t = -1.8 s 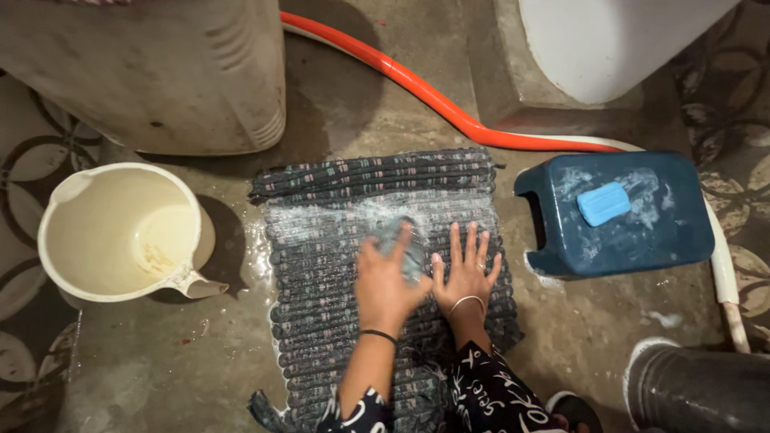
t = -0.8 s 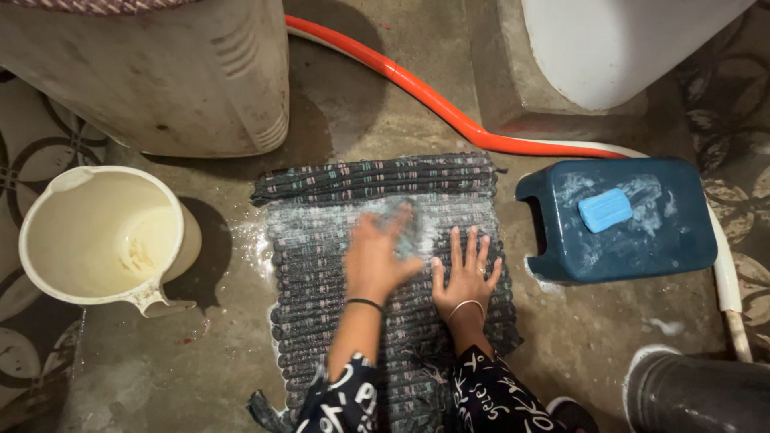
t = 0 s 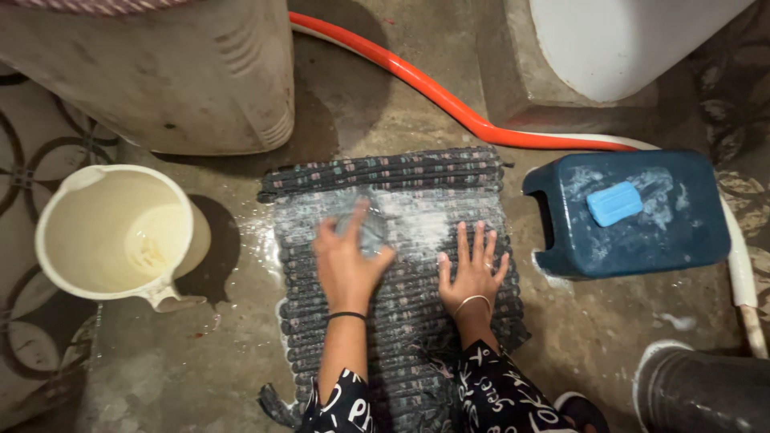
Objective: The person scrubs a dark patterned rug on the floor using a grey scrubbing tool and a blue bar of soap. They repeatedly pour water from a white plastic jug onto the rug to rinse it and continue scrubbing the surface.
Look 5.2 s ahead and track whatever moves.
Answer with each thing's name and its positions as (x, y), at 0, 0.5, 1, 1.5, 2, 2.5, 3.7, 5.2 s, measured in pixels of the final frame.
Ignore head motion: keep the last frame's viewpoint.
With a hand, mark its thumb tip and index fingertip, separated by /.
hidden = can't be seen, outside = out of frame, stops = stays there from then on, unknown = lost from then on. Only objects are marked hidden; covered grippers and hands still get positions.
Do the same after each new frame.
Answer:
grey oval scrub brush: (357, 226) (310, 211) stops
white plastic jug: (119, 233) (119, 233) (359, 175) (381, 176) (423, 229) (646, 252) (755, 379) (501, 214)
left hand: (387, 253)/(366, 204) (151, 245)/(175, 215) (367, 220)/(309, 194) (390, 218)/(325, 209) (407, 256)/(405, 240) (580, 265)/(575, 256) (725, 403)/(743, 332) (436, 203)/(434, 208)
right hand: (444, 256)/(464, 223) (446, 254)/(465, 221) (444, 258)/(464, 226) (445, 254)/(466, 222) (445, 302)/(446, 260) (666, 257)/(629, 223) (727, 359)/(731, 342) (548, 230)/(541, 227)

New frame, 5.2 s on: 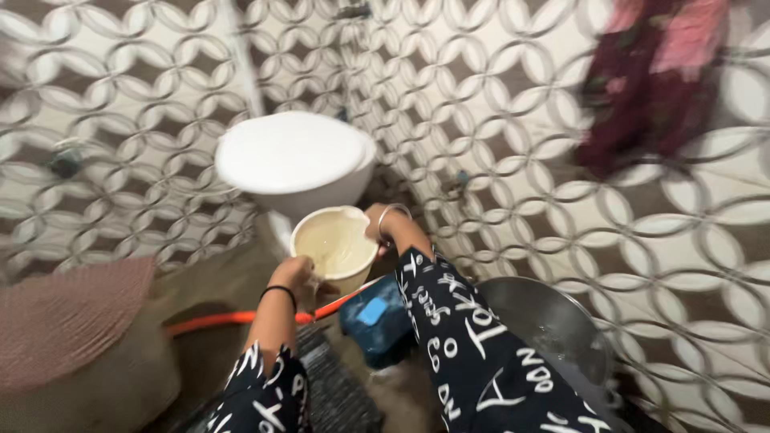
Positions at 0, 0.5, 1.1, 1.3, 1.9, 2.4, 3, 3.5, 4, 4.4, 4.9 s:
grey oval scrub brush: (213, 300) (213, 300) (213, 300) (213, 300) (213, 300) (213, 300) (213, 300) (213, 300) (213, 300) (206, 288) (330, 250)
white plastic jug: (334, 247) (249, 317) (161, 346) (136, 348) (102, 356) stops
left hand: (309, 263)/(314, 268) (229, 334)/(237, 329) (170, 376)/(166, 366) (132, 379)/(134, 376) (108, 360)/(120, 353) (201, 261)/(224, 259) (118, 330)/(123, 312) (258, 365)/(204, 334) (260, 375)/(218, 321) (264, 368)/(213, 321) (266, 360)/(209, 314)
right hand: (370, 241)/(369, 242) (285, 302)/(280, 294) (250, 314)/(245, 281) (267, 334)/(277, 282) (276, 352)/(262, 293) (280, 353)/(266, 293) (279, 354)/(264, 293) (275, 354)/(261, 293) (264, 309)/(269, 288) (210, 318)/(225, 276) (325, 257)/(350, 231)

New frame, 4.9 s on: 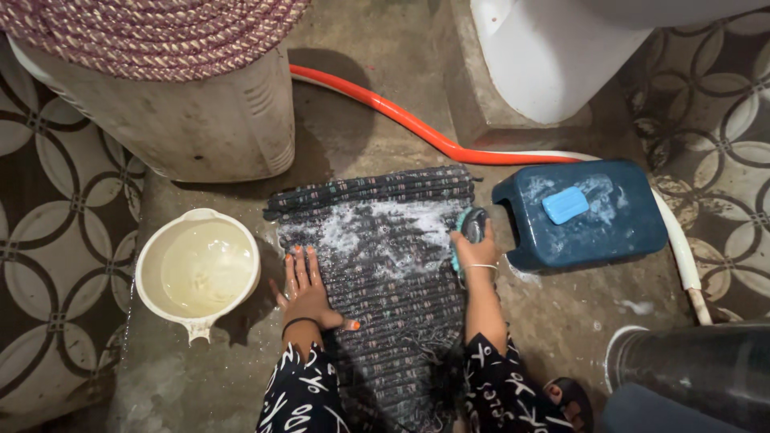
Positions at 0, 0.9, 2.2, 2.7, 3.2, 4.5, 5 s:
grey oval scrub brush: (469, 237) (399, 228) (454, 227) (419, 221) (350, 244) (386, 246) (471, 244)
right hand: (449, 234)/(486, 216) (382, 243)/(404, 196) (437, 243)/(463, 203) (416, 243)/(425, 197) (347, 275)/(346, 221) (376, 273)/(393, 222) (453, 257)/(489, 223)

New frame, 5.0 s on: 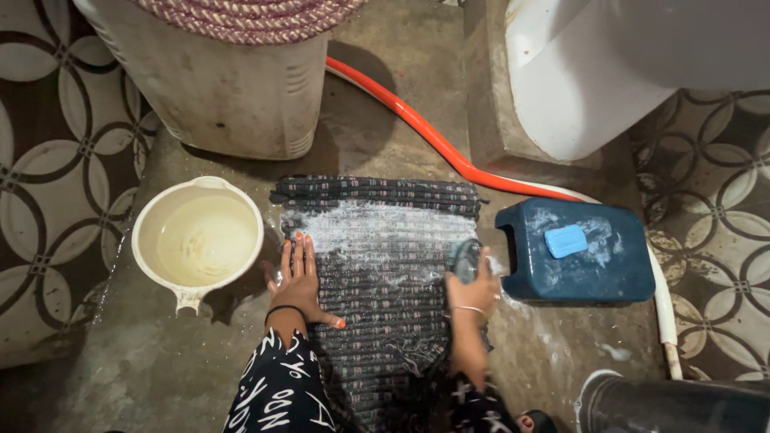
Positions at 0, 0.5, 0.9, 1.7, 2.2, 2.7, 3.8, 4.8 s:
grey oval scrub brush: (466, 266) (438, 251) (362, 234) (325, 227) (419, 232) (365, 252) stops
left hand: (340, 332)/(303, 238) (339, 331)/(302, 239) (338, 332)/(302, 238) (338, 331)/(304, 237) (341, 330)/(304, 236) (341, 326)/(304, 237) (243, 212)/(256, 204) (303, 183)/(319, 172)
right hand: (445, 276)/(485, 250) (422, 269)/(456, 229) (350, 257)/(381, 208) (321, 255)/(345, 204) (395, 245)/(439, 233) (404, 274)/(428, 245) (402, 271)/(422, 243) (400, 272)/(420, 245)

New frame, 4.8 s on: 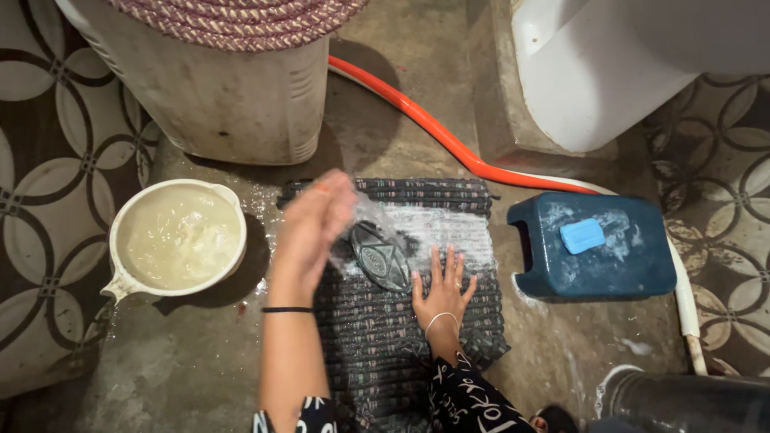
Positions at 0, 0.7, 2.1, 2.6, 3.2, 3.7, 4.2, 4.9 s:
grey oval scrub brush: (379, 256) (379, 256) (376, 246) (413, 247) (392, 241) (294, 237) (338, 237) (310, 230)
left hand: (318, 189)/(333, 176) (288, 185)/(295, 165) (414, 248)/(344, 236) (427, 275)/(425, 217) (415, 271)/(406, 219) (333, 241)/(284, 206) (358, 261)/(349, 213) (344, 251)/(322, 203)
right hand: (416, 274)/(435, 246) (415, 273)/(436, 245) (407, 283)/(436, 246) (411, 291)/(434, 255) (415, 280)/(434, 246) (415, 274)/(432, 245) stops

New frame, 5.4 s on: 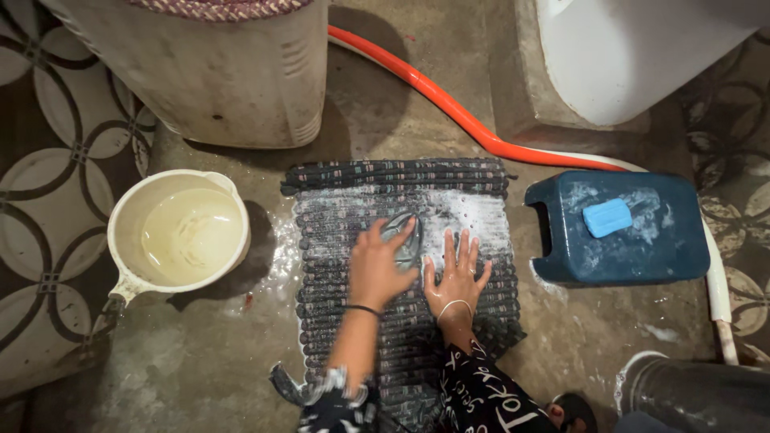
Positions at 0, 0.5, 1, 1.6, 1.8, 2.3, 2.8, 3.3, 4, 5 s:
grey oval scrub brush: (401, 242) (398, 236) (327, 220) (309, 220) (379, 231) (287, 217) (381, 235) (437, 227) (430, 221) (356, 224)
left hand: (412, 270)/(410, 222) (424, 264)/(412, 218) (365, 238)/(334, 199) (340, 228)/(301, 202) (407, 249)/(383, 210) (323, 226)/(284, 200) (403, 258)/(395, 214) (442, 253)/(444, 214) (446, 243)/(437, 205) (380, 241)/(353, 201)
right hand: (429, 260)/(450, 230) (429, 260)/(448, 230) (429, 260)/(449, 229) (428, 258)/(447, 229) (427, 258)/(448, 228) (429, 258)/(449, 227) (430, 256)/(451, 226) (430, 275)/(440, 264) (430, 268)/(452, 232) (431, 256)/(450, 227)

